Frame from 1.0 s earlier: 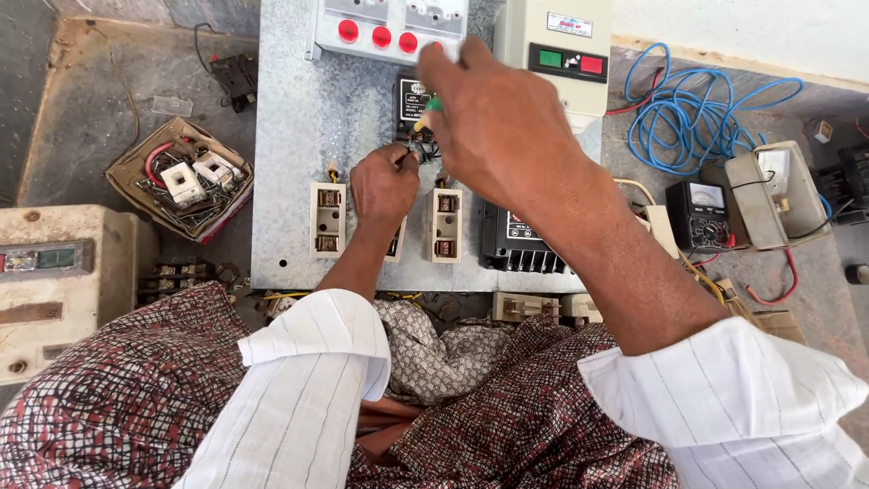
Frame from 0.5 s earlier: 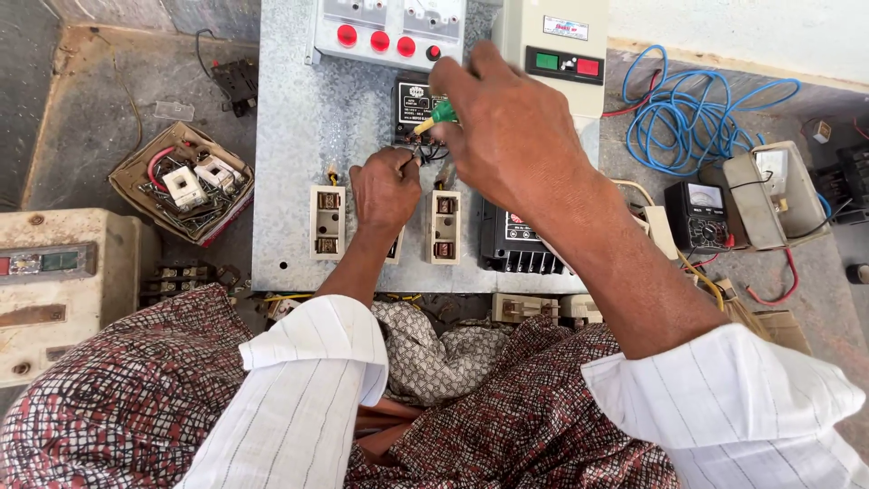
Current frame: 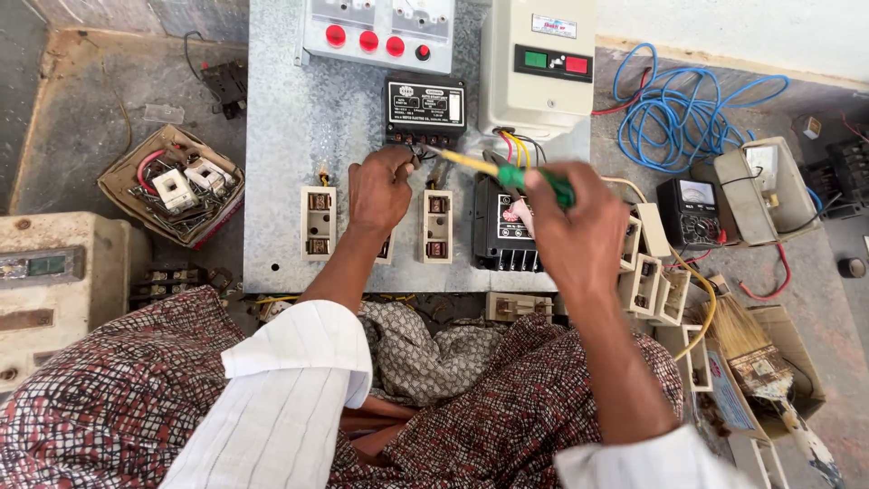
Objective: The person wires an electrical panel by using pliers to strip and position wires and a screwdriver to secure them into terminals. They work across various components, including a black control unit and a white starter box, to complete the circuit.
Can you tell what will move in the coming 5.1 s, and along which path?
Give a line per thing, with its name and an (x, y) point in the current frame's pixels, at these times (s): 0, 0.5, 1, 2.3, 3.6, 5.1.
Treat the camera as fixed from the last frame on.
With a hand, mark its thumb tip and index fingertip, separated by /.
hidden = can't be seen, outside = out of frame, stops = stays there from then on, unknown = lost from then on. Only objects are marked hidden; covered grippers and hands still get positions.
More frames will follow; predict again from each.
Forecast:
green-handled screwdriver: (497, 171) (450, 231) hidden (434, 222) stops
pink-handled pliers: (521, 208) (521, 208) (521, 208) (521, 208) (521, 208) (520, 189)
left hand: (402, 166)/(412, 160) (422, 182)/(429, 172) (426, 182)/(441, 175) (414, 180)/(432, 174) stops
right hand: (529, 175)/(536, 174) (462, 259)/(473, 240) (446, 216)/(455, 202) (445, 176)/(443, 168) (464, 174)/(455, 166) (505, 206)/(531, 173)

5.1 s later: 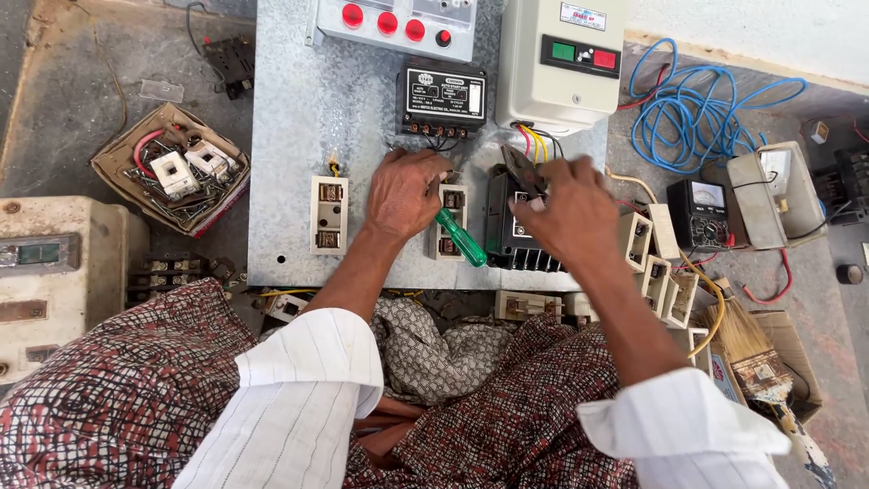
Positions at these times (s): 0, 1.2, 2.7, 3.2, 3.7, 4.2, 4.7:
pink-handled pliers: (535, 189) (520, 191) (510, 201) (539, 189) (528, 191) (514, 198) (545, 216)
right hand: (519, 206)/(547, 174) (557, 212)/(553, 173) (543, 224)/(542, 196) (535, 213)/(549, 208) (556, 217)/(548, 187) (552, 219)/(545, 184) (529, 221)/(525, 223)

